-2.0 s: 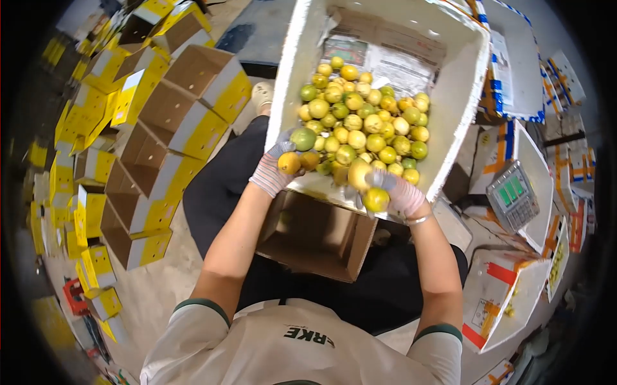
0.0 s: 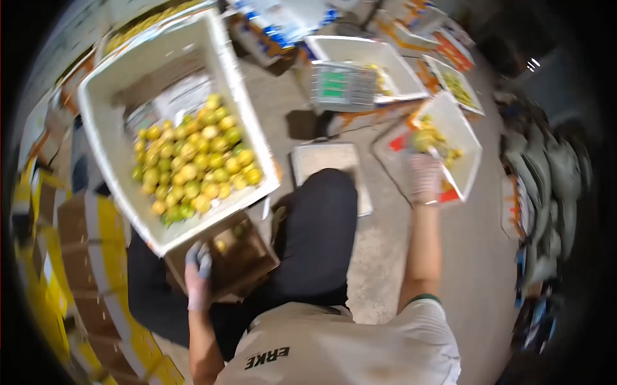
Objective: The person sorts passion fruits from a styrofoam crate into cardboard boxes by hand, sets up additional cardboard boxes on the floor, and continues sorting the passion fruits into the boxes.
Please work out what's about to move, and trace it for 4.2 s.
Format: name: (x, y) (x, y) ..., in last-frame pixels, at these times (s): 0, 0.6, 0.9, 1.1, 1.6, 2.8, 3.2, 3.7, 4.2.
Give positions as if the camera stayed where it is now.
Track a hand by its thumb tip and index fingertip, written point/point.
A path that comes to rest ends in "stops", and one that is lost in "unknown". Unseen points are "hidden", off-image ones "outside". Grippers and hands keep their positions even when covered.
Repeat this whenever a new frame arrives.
handful of yellow passion fruits: hidden hidden hidden hidden hidden hidden hidden (162, 201) (200, 255)
left hand: (206, 256)/(200, 243) (193, 239)/(189, 230) (166, 209)/(161, 201) (155, 169)/(148, 155) (143, 178)/(137, 168) (197, 201)/(179, 185) (194, 193)/(179, 189) (147, 203)/(164, 194) (181, 254)/(183, 241)
right hand: (405, 152)/(400, 145) (213, 152)/(209, 145) (206, 148)/(205, 135) (188, 158)/(186, 147) (176, 147)/(178, 150) (217, 173)/(212, 160) (186, 183)/(190, 166) (191, 178)/(188, 158) (174, 207)/(172, 190)

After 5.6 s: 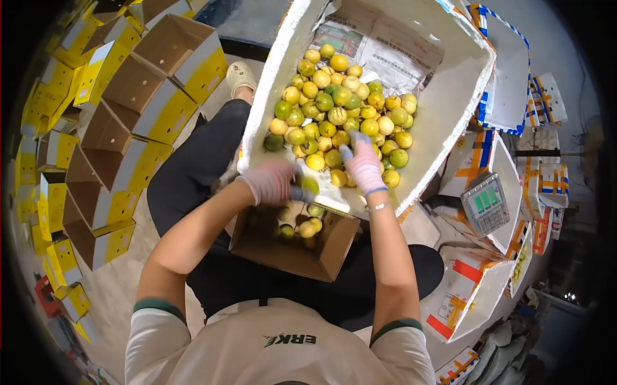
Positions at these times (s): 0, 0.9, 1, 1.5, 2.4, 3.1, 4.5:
handful of green and yellow passion fruits: hidden (373, 162) (375, 167) (359, 189) hidden (352, 232) (359, 239)
handful of green passion fruits: hidden hidden hidden hidden (288, 145) (318, 241) (302, 240)
left hand: (308, 199)/(294, 182) (298, 158)/(300, 141) (307, 163)/(308, 144) (298, 160)/(296, 143) (273, 120)/(300, 131) (359, 221)/(357, 191) (310, 222)/(326, 213)
right hand: (341, 148)/(350, 133) (401, 175)/(370, 148) (405, 183)/(375, 151) (376, 178)/(367, 159) (299, 180)/(302, 165) (391, 225)/(350, 202) (394, 246)/(369, 216)

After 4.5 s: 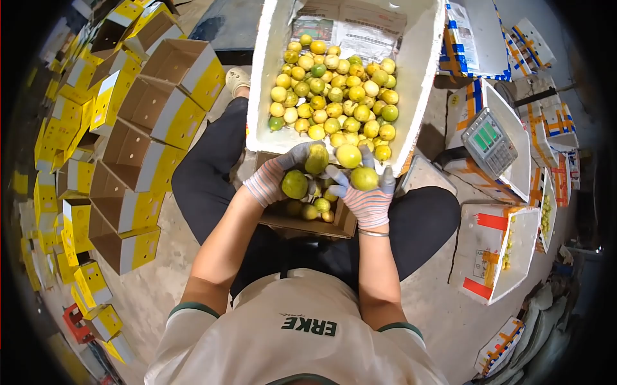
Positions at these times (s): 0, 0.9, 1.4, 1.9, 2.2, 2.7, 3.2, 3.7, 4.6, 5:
handful of green and yellow passion fruits: (357, 167) (520, 250) hidden hidden hidden hidden hidden hidden hidden hidden
handful of green passion fruits: (304, 173) (323, 205) (447, 232) hidden hidden hidden hidden hidden hidden hidden
left hand: (305, 150)/(322, 149) (342, 173)/(344, 177) (426, 192)/(433, 206) (335, 149)/(337, 147) (302, 116)/(302, 106) (331, 101)/(335, 87) (327, 93)/(319, 85) (310, 123)/(310, 108) (301, 147)/(306, 123) (289, 105)/(294, 95)
right hand: (391, 167)/(361, 145) (529, 265)/(525, 243) (455, 248)/(446, 221) (471, 153)/(470, 140) (362, 104)/(367, 88) (349, 99)/(350, 82) (340, 131)/(341, 122) (327, 133)/(322, 125) (352, 97)/(346, 97) (312, 128)/(311, 112)

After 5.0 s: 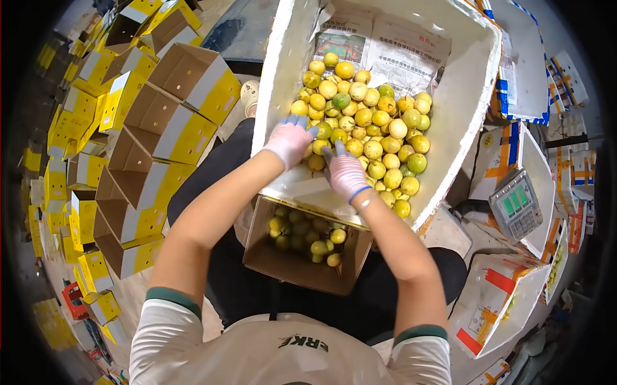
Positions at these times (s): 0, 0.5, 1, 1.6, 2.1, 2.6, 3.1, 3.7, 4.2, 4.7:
pair of yellow and green passion fruits: hidden (310, 144) (270, 206) hidden hidden hidden hidden hidden hidden hidden
pair of golden passion fruits: hidden hidden hidden hidden (314, 160) (293, 204) hidden hidden hidden hidden
golden passion fruit: hidden hidden hidden hidden hidden hidden hidden (324, 162) (302, 252) hidden
left hand: (301, 145)/(309, 132) (305, 157)/(296, 141) (261, 192)/(281, 186) (315, 164)/(311, 145) (312, 165)/(311, 143) (292, 196)/(303, 182) (346, 170)/(352, 157) (321, 157)/(324, 153) (304, 258)/(307, 236) (343, 210)/(342, 189)
right hand: (327, 171)/(328, 151) (329, 168)/(318, 154) (337, 179)/(339, 147) (369, 199)/(370, 178) (373, 194)/(368, 178) (358, 196)/(360, 176) (379, 177)/(372, 160) (360, 173)/(360, 151) (357, 176)/(363, 154) (356, 167)/(362, 154)

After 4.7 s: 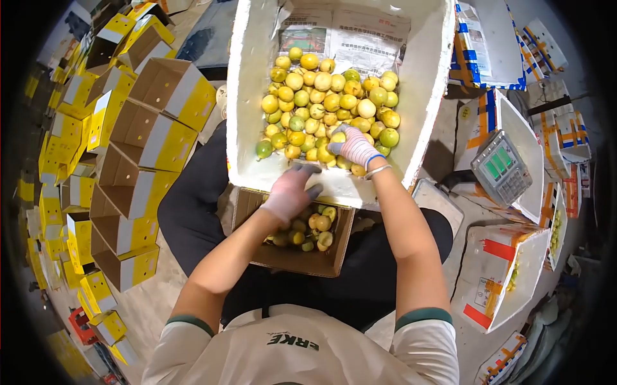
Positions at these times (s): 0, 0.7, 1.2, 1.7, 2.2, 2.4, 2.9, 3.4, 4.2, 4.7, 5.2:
pair of pale yellow-green passion fruits: hidden hidden hidden hidden hidden (344, 154) (290, 139) (292, 152) hidden hidden hidden
white strip of packing scrap: hidden hidden hidden hidden hidden hidden (264, 161) (286, 182) hidden hidden hidden
left hand: (319, 191)/(315, 171) (269, 213)/(278, 196) (336, 162)/(341, 149) (343, 164)/(341, 157) (344, 165)/(342, 154) (343, 165)/(337, 147) (258, 130)/(296, 137) (286, 160)/(286, 145) (305, 113)/(306, 101) (317, 80)/(310, 61) (311, 136)/(308, 128)
right hand: (328, 149)/(334, 137) (354, 159)/(356, 146) (357, 130)/(357, 120) (363, 143)/(364, 128) (360, 167)/(361, 159) (358, 173)/(361, 162) (344, 137)/(338, 139) (282, 203)/(286, 199) (341, 128)/(342, 118) (327, 115)/(331, 97) (330, 86)/(332, 84)

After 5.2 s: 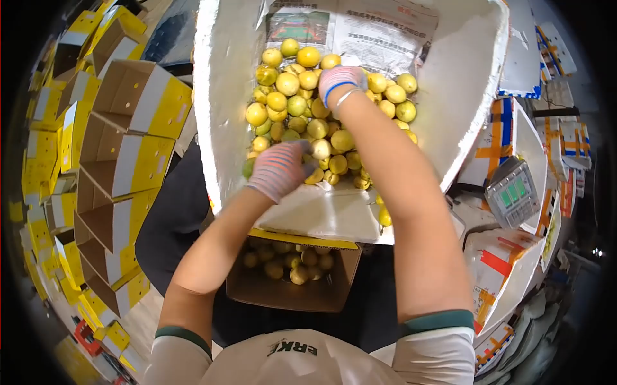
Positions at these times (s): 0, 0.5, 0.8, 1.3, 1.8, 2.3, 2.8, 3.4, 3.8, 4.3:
pair of golden passion fruits: hidden hidden (266, 199) (269, 283) hidden hidden hidden hidden hidden hidden
yellow passion fruit: hidden hidden (331, 140) (312, 309) hidden hidden hidden hidden hidden hidden
pair of golden passion fruits: hidden hidden hidden hidden hidden hidden hidden (273, 185) (246, 257) (253, 256)
left hand: (311, 163)/(306, 150) (320, 167)/(312, 146) (245, 178)/(285, 178) (269, 291)/(268, 247) (294, 223)/(293, 210) (313, 134)/(314, 119) (330, 150)/(328, 126) (255, 165)/(278, 172) (226, 233)/(260, 236) (233, 230)/(270, 242)
right hand: (334, 90)/(335, 86) (350, 155)/(347, 131) (329, 154)/(337, 130) (323, 299)/(312, 262) (327, 158)/(334, 143) (329, 163)/(331, 144) (365, 107)/(370, 94) (383, 149)/(379, 136) (352, 169)/(352, 155) (339, 170)/(339, 158)

